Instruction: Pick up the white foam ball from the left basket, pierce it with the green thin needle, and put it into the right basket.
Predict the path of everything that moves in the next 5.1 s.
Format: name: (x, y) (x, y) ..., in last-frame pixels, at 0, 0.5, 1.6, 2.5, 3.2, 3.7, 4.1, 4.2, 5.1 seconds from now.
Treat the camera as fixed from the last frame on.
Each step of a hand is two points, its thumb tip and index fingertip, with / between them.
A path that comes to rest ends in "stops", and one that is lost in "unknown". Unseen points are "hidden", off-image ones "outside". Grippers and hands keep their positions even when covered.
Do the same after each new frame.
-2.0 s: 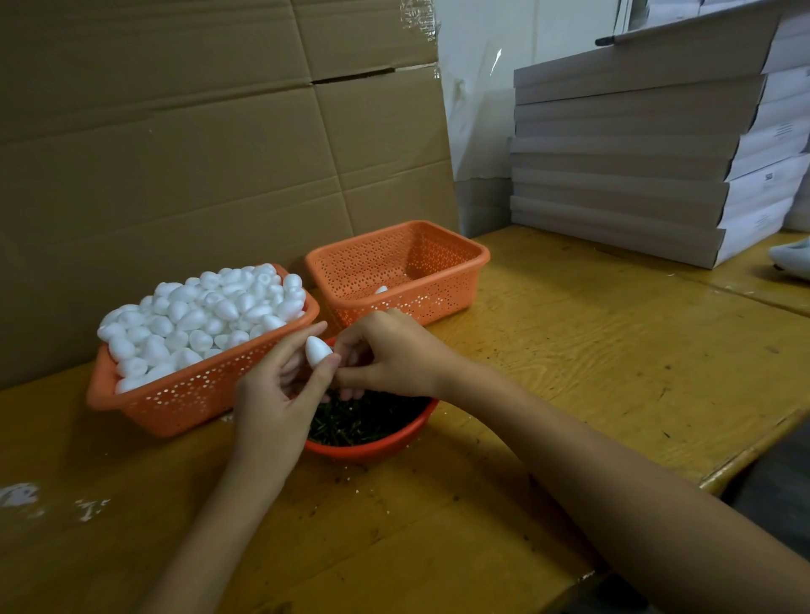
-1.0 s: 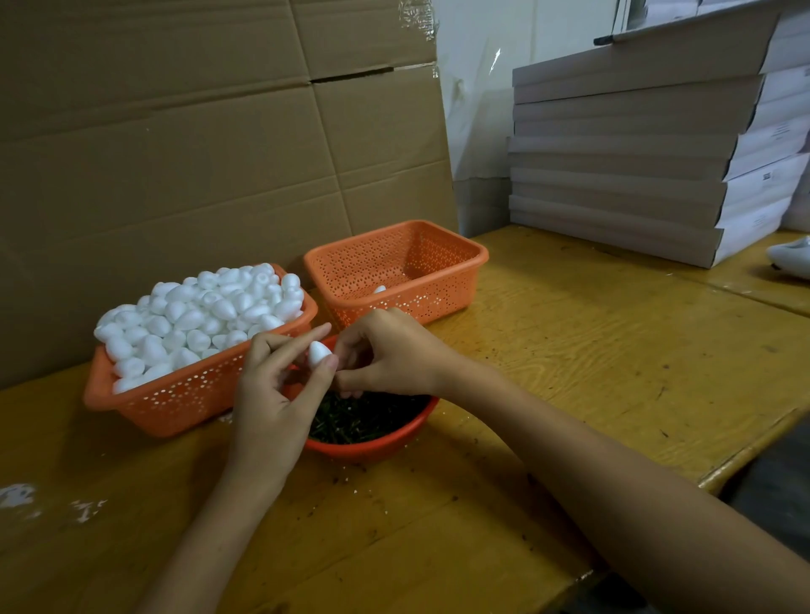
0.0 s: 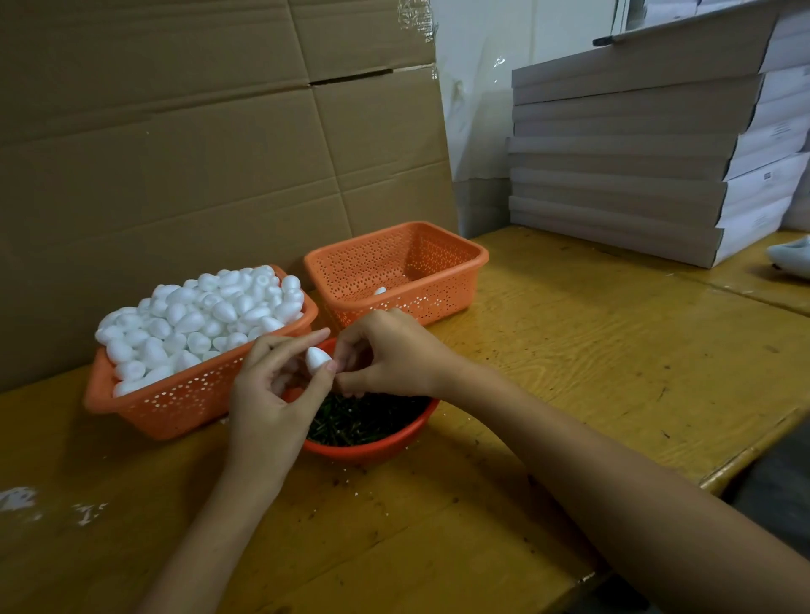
white foam ball: (318, 360) (316, 368) (316, 360) (318, 355) (319, 354) (321, 352) (316, 354) (315, 355) (308, 345)
left hand: (333, 364)/(328, 331) (326, 362)/(328, 341) (334, 362)/(312, 336) (331, 362)/(319, 334) (327, 360)/(314, 334) (329, 362)/(312, 339) (323, 363)/(310, 339) (321, 364)/(309, 340) (306, 349)/(294, 335)
right hand: (340, 377)/(345, 374) (332, 381)/(343, 378) (337, 375)/(342, 371) (335, 372)/(343, 369) (330, 371)/(344, 370) (333, 371)/(344, 368) (328, 371)/(343, 366) (329, 371)/(342, 365) (333, 341)/(335, 341)

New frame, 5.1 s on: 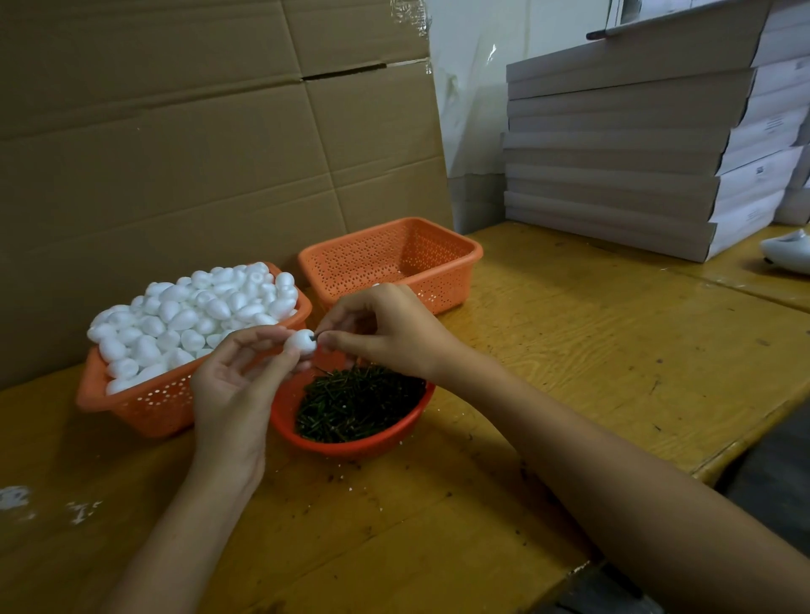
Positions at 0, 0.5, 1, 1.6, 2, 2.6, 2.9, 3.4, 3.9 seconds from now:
white foam ball: (301, 342) (306, 339) (311, 344) (309, 341) (367, 250) (406, 262) (412, 255) hidden hidden
thin green needle: (315, 337) (321, 349) (340, 320) (363, 285) (377, 264) (413, 267) (417, 260) hidden hidden
left hand: (299, 346)/(287, 332) (301, 350)/(293, 323) (310, 352)/(299, 319) (314, 350)/(300, 318) (203, 332)/(187, 311) (207, 353)/(191, 363) (211, 351)/(193, 380) (218, 344)/(190, 394) (224, 339)/(200, 396)
right hand: (326, 337)/(328, 337) (328, 354)/(333, 357) (331, 360)/(332, 364) (328, 356)/(330, 362) (377, 268)/(381, 278) (409, 268)/(418, 289) (415, 259)/(423, 284) (420, 254)/(425, 276) (407, 265)/(416, 286)

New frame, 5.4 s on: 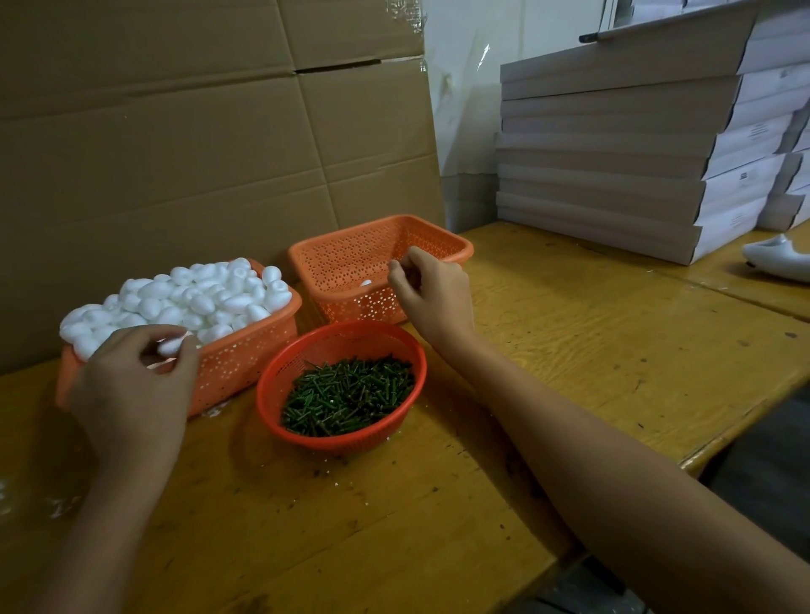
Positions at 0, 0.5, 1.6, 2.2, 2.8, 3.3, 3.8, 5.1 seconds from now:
white foam ball: (172, 346) (187, 329) (272, 342) (264, 341) (264, 340) (263, 342) (263, 334) (274, 339)
left hand: (180, 341)/(180, 337) (203, 343)/(180, 315) (284, 355)/(275, 329) (270, 343)/(269, 323) (274, 347)/(271, 319) (278, 351)/(273, 322) (275, 343)/(269, 315) (281, 341)/(282, 325)
right hand: (396, 260)/(404, 282) (398, 259)/(405, 281) (391, 261)/(401, 285) (390, 263)/(402, 286) (393, 261)/(402, 284) (388, 260)/(398, 283) (321, 392)/(333, 383) (330, 400)/(333, 394)

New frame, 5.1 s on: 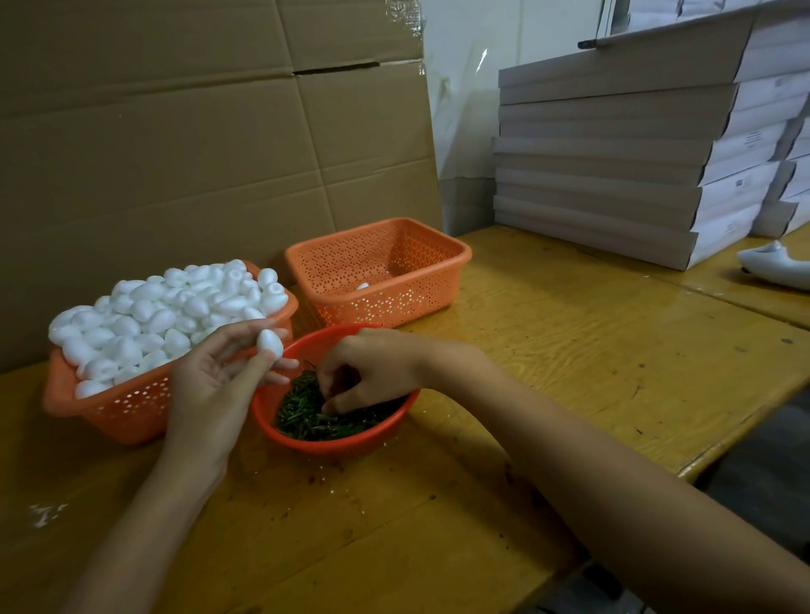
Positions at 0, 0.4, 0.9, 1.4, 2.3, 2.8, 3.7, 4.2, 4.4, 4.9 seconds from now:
white foam ball: (270, 343) (269, 344) (264, 345) (264, 346) (259, 346) (272, 349) (303, 359) (301, 356) (299, 359) (310, 355)
left hand: (277, 345)/(278, 328) (277, 341)/(285, 324) (275, 338)/(278, 329) (283, 348)/(277, 330) (274, 345)/(279, 329) (288, 353)/(293, 331) (320, 375)/(318, 344) (311, 366)/(310, 344) (306, 362)/(311, 345) (319, 361)/(322, 338)
right hand: (326, 405)/(329, 399) (326, 401)/(331, 401) (328, 403)/(333, 401) (329, 403)/(336, 403) (328, 405)/(337, 403) (330, 404)/(334, 402) (329, 407)/(332, 395) (313, 393)/(343, 383) (313, 385)/(356, 376) (317, 389)/(340, 374)

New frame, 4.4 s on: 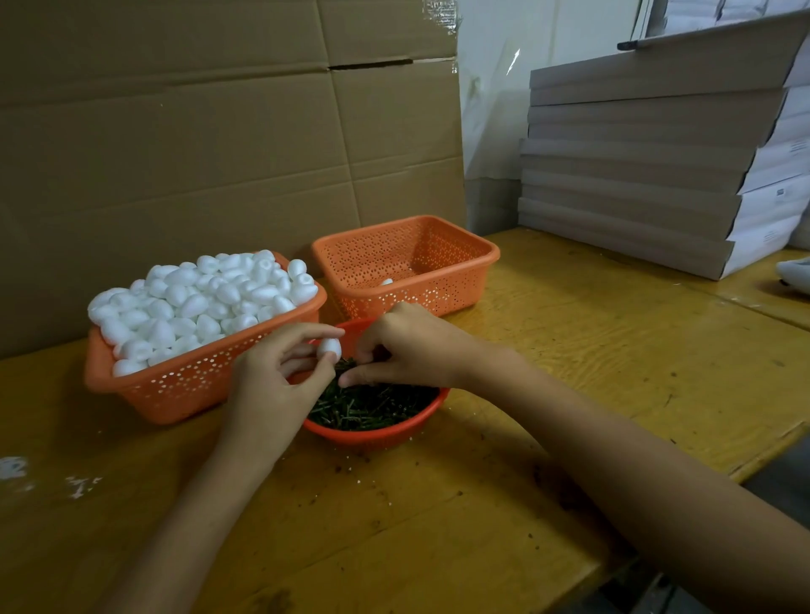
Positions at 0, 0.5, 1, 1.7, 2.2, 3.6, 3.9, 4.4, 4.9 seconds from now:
white foam ball: (329, 349) (342, 346) (348, 345) (343, 348) (334, 341) (320, 331) (321, 332) (331, 334) (333, 337)
left hand: (336, 353)/(342, 336) (350, 352)/(355, 330) (357, 357)/(356, 323) (354, 359)/(352, 329) (346, 345)/(344, 323) (325, 331)/(306, 304) (326, 331)/(307, 306) (343, 342)/(319, 315) (339, 340)/(332, 314)
right hand: (342, 376)/(384, 370) (346, 380)/(368, 366) (352, 381)/(367, 367) (348, 391)/(364, 375) (352, 367)/(364, 361) (361, 339)/(355, 329) (359, 340)/(357, 327) (356, 348)/(363, 331) (357, 350)/(365, 332)

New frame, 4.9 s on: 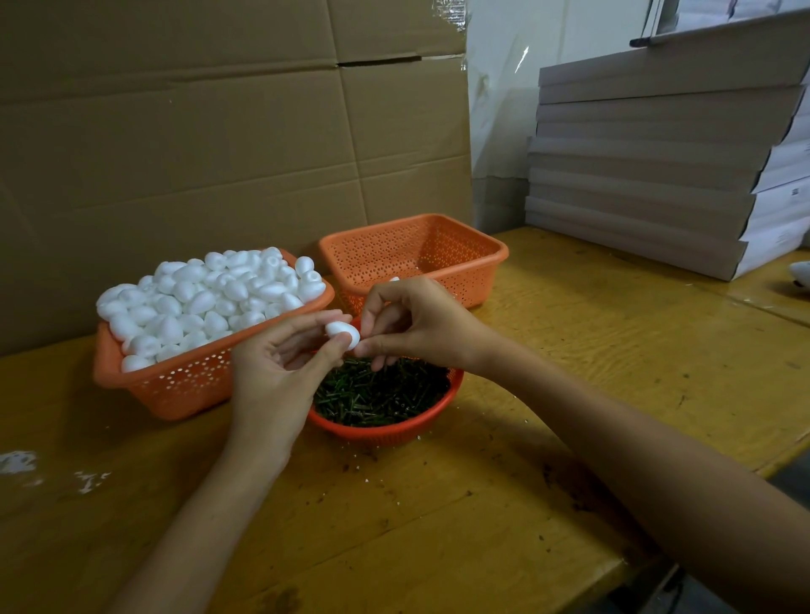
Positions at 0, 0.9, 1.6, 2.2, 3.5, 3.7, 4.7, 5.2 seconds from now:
left hand: (348, 337)/(341, 312) (344, 336)/(335, 318) (346, 334)/(325, 311) (347, 336)/(336, 315) stops
right hand: (365, 348)/(373, 330) (360, 346)/(367, 328) (356, 349)/(366, 340) (354, 350)/(364, 346) stops

